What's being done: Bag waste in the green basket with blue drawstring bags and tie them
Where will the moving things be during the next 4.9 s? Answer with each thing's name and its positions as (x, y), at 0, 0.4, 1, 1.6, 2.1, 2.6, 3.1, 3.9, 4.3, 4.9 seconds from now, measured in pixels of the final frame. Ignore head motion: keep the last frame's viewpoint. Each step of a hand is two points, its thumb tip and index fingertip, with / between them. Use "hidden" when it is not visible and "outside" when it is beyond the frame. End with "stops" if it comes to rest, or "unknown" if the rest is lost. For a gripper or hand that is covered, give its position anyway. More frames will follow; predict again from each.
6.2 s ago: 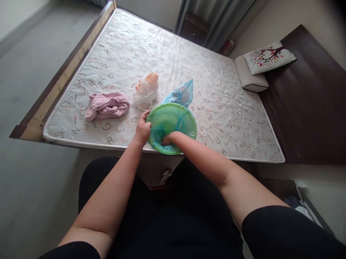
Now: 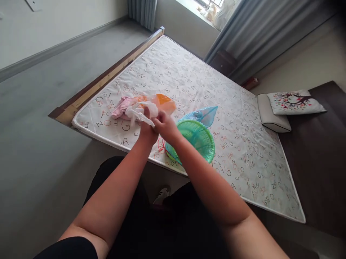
blue drawstring bag: (194, 143) (194, 143) (194, 143) (194, 143) (194, 143) (197, 151) (197, 149) (201, 152) stops
white and orange plastic bag: (152, 109) (162, 122) (172, 123) (177, 128) (185, 147) stops
left hand: (146, 106)/(157, 107) (162, 113)/(171, 113) (167, 110)/(178, 111) (155, 106)/(169, 104) (159, 116)/(159, 117) (170, 143)/(167, 140) (167, 133)/(164, 133) (168, 133)/(165, 133) stops
right hand: (151, 118)/(156, 122) (164, 124)/(167, 115) (168, 130)/(167, 124) (180, 122)/(180, 127) (225, 148)/(211, 145) (213, 167)/(212, 168) (202, 160)/(200, 160) (210, 159)/(209, 160) (210, 159)/(208, 160) (210, 158)/(206, 160)

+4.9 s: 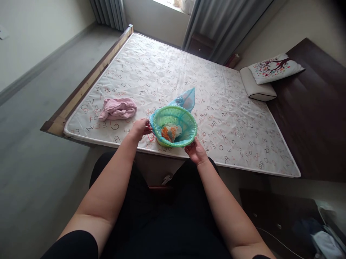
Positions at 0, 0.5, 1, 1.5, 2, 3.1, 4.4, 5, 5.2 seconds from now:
blue drawstring bag: (174, 128) (174, 128) (174, 127) (175, 126) (173, 126) (174, 129) (163, 125) (187, 115) (204, 115)
left hand: (151, 120)/(148, 122) (152, 120)/(150, 122) (150, 120)/(149, 120) (151, 113)/(151, 111) (152, 112)/(154, 107) (149, 115)/(150, 113) (162, 116)/(158, 110) (153, 94)/(151, 83) (145, 92)/(139, 80)
right hand: (194, 136)/(191, 138) (195, 135)/(189, 138) (190, 135)/(192, 141) (191, 137)/(195, 138) (189, 139)/(189, 134) (210, 129)/(208, 128) (167, 110)/(157, 104) (211, 92)/(214, 86) (224, 94)/(227, 88)

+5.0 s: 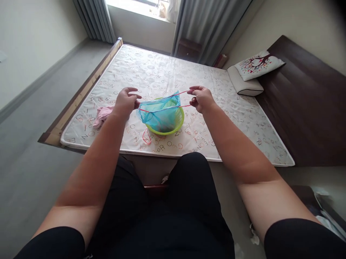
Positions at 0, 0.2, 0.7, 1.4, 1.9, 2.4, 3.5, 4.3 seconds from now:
blue drawstring bag: (161, 114) (166, 112) (166, 115) (175, 118) (178, 118) (167, 122) (176, 123) (181, 127)
left hand: (138, 99)/(135, 90) (130, 98)/(124, 88) (123, 106)/(120, 107) (174, 100)/(169, 84) (176, 86)/(176, 96) (171, 74)/(171, 83) (183, 96)/(181, 99) (175, 115)/(184, 111)
right hand: (191, 93)/(193, 87) (202, 93)/(204, 88) (202, 103)/(206, 101) (181, 95)/(183, 95) (190, 106)/(191, 96) (163, 120)/(162, 116) (181, 107)/(181, 93) (196, 105)/(194, 105)

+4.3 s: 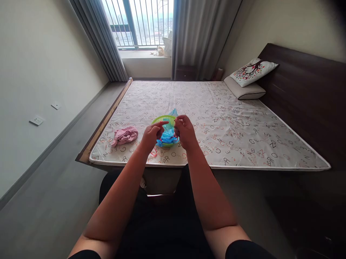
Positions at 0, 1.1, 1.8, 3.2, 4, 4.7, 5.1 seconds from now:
blue drawstring bag: (168, 137) (169, 142) (167, 142) (169, 143) (168, 143) stops
left hand: (162, 129)/(169, 125) (166, 138)/(169, 139) (168, 139)/(170, 139) (170, 138)/(169, 139) (167, 139)/(164, 138) (167, 136)/(164, 136) (169, 140)/(167, 140)
right hand: (174, 120)/(175, 120) (169, 132)/(167, 130) (174, 125)/(173, 127) (171, 135)/(169, 133) (170, 137)/(169, 137) (164, 142)/(168, 142) (166, 142)/(166, 139)

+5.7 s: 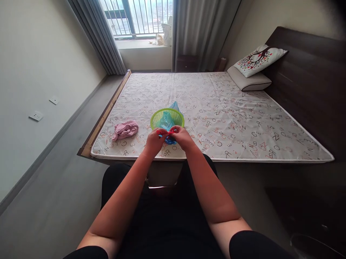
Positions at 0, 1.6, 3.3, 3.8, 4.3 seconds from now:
blue drawstring bag: (169, 138) (165, 129) (159, 119) (158, 114) (159, 124)
left hand: (167, 134)/(168, 134) (147, 132)/(143, 134) (158, 110)/(150, 100) (150, 100)/(153, 99) (150, 121)/(152, 113)
right hand: (165, 133)/(170, 131) (198, 125)/(202, 125) (137, 61)/(141, 64) (159, 88)/(160, 73) (161, 133)/(166, 118)

